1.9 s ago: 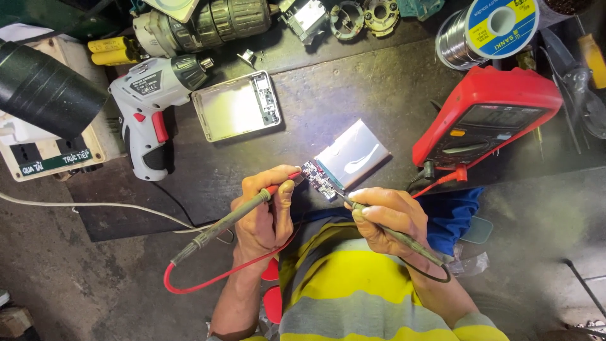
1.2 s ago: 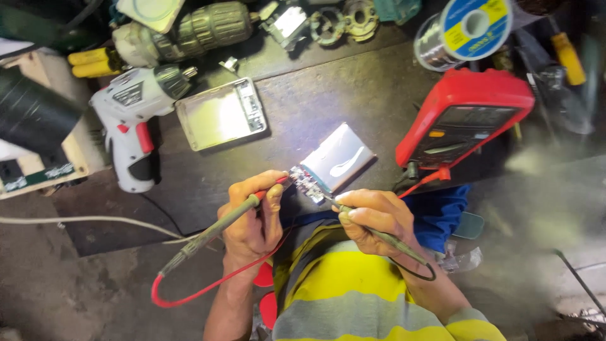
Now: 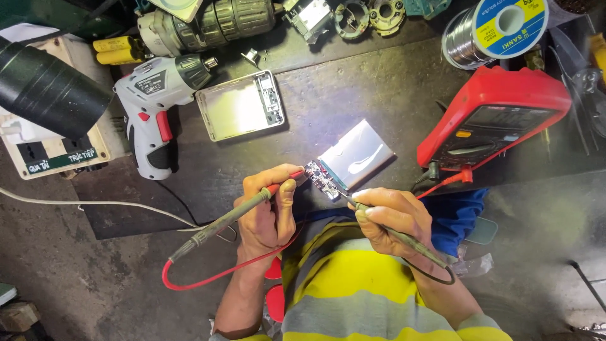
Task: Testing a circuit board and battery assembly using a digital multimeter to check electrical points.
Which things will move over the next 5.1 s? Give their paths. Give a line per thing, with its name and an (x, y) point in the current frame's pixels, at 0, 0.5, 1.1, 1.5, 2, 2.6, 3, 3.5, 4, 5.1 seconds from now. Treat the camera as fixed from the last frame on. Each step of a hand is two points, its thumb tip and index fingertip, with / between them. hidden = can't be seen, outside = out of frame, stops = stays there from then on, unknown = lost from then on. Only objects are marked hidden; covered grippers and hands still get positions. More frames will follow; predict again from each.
multimeter probe with red tip and lead: (236, 214) (239, 214) (239, 216) (240, 214) (243, 216) (257, 244) (246, 234) (249, 231) (247, 225) (248, 210)
left hand: (288, 183)/(284, 176) (290, 182)/(285, 176) (291, 181)/(287, 173) (291, 184)/(293, 170) (290, 184)/(290, 177) (298, 200)/(296, 195) (293, 192)/(290, 188) (295, 189)/(292, 186) (293, 187)/(291, 182) (295, 180)/(293, 173)

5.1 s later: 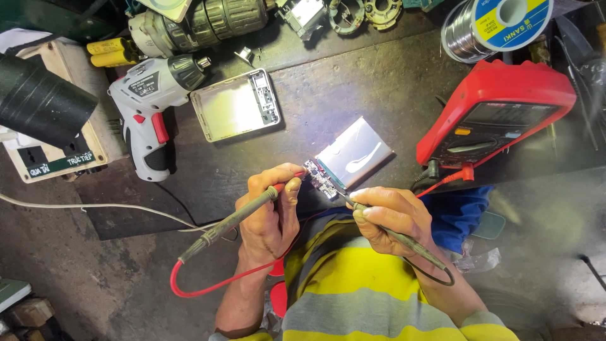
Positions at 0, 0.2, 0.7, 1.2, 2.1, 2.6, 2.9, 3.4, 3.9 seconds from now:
multimeter probe with red tip and lead: (243, 212) (241, 210) (238, 209) (235, 208) (238, 203) (237, 200) (238, 202) (253, 243) (294, 255)
left hand: (291, 181)/(288, 174) (291, 180)/(291, 172) (294, 183)/(297, 168) (292, 179)/(291, 172) (293, 174)/(291, 172) (294, 179)/(296, 168) (295, 177)/(296, 170) (300, 195)/(296, 189) (320, 207)/(312, 197)

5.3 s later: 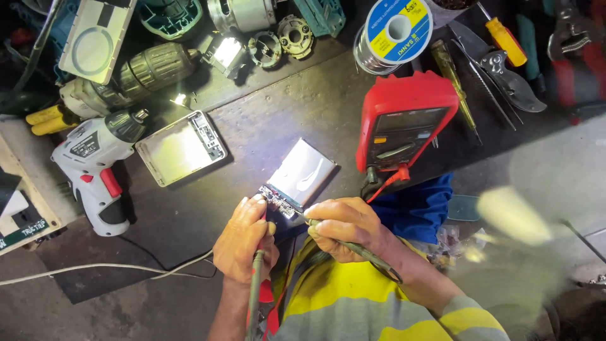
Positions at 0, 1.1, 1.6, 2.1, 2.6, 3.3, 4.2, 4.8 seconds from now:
right hand: (313, 235)/(323, 228) (312, 233)/(310, 226) (310, 233)/(313, 227) (308, 233)/(311, 224) (308, 233)/(308, 220) (309, 231)/(312, 225) (314, 238)/(321, 229) (312, 230)/(314, 230)

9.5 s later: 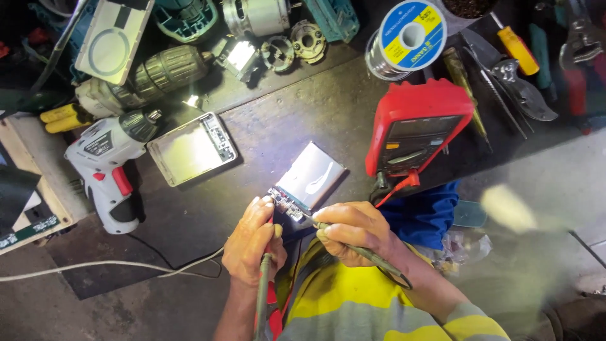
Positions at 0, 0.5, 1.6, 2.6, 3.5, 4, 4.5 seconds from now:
right hand: (322, 242)/(331, 233) (319, 235)/(323, 235) (316, 236)/(318, 232) stops

